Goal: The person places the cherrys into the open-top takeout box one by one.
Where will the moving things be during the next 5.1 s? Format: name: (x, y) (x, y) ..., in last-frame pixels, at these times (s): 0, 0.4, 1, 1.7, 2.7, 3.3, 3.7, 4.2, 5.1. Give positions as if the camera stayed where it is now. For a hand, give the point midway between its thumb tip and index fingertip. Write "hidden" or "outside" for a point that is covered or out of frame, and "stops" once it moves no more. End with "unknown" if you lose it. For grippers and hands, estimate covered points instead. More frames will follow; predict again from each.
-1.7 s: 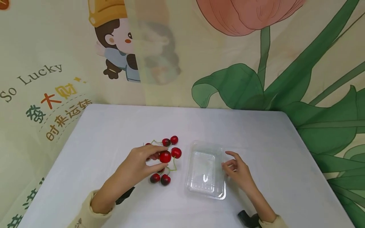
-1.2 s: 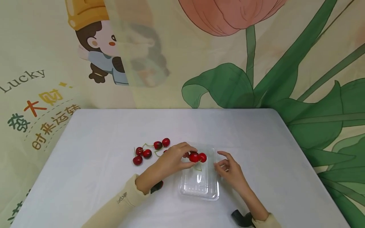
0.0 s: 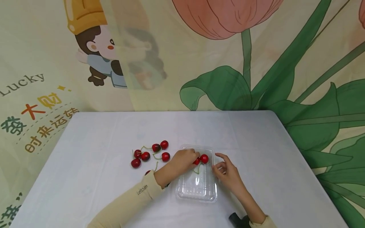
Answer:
single red cherry: (150, 175) (150, 175) (150, 175) (150, 175) (151, 170) (166, 164) (178, 163) (194, 171) (196, 174)
left hand: (196, 162) (196, 155) (169, 155) (150, 177) (151, 172) (167, 167) (180, 164) (195, 172) (196, 175)

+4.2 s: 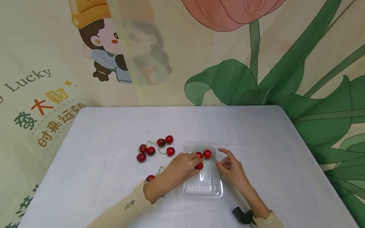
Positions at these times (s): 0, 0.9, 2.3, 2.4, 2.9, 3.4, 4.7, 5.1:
single red cherry: (199, 166) (201, 169) (205, 176) stops
pair of red and dark cherries: (152, 179) (152, 179) (152, 179) (152, 179) (152, 179) (154, 180) (169, 168) (185, 168)
left hand: (200, 167) (200, 170) (180, 173) (174, 172) (156, 178) (151, 182) (164, 171) (180, 170)

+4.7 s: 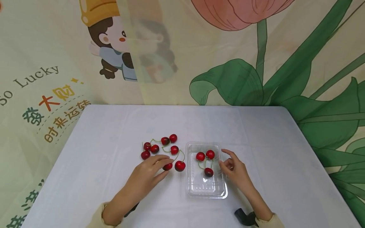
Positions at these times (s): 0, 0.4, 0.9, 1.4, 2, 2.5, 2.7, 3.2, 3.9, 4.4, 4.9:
pair of red and dark cherries: (174, 166) (190, 166) (200, 168) stops
left hand: (169, 169) (185, 168) (196, 169) (199, 169) (197, 170) (197, 171) (197, 170) (184, 155) (147, 154) (144, 156) (143, 157)

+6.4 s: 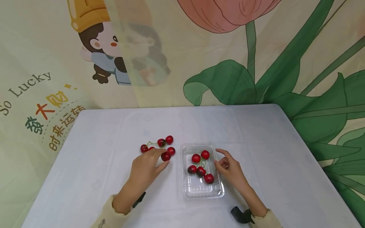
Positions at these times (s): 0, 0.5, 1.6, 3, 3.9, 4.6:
single dark red cherry: (165, 156) (185, 157) (203, 162) stops
left hand: (165, 158) (186, 159) (203, 163) (198, 164) (161, 150) (141, 149)

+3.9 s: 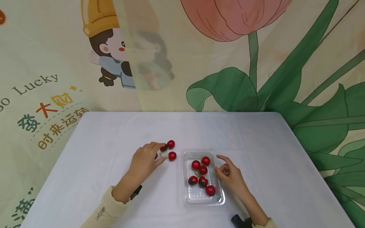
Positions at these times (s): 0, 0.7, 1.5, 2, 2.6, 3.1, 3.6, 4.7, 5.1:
single dark red cherry: (145, 152) (145, 152) (144, 153) (146, 150) (165, 153) (180, 158) (194, 168) (194, 174) (195, 176)
left hand: (163, 153) (143, 152) (143, 153) (145, 151) (165, 155) (180, 160) (193, 170) (194, 178) (193, 175)

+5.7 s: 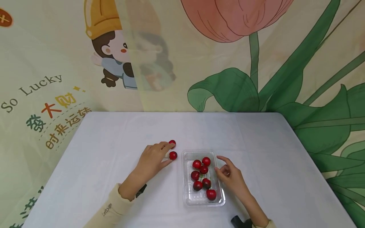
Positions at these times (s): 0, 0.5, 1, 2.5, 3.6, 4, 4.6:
pair of red and dark cherries: (160, 149) (160, 149) (159, 150) (155, 149) (175, 151) (186, 157) (193, 168)
left hand: (171, 155) (155, 154) (154, 156) (152, 150) (173, 153) (184, 160) (192, 171)

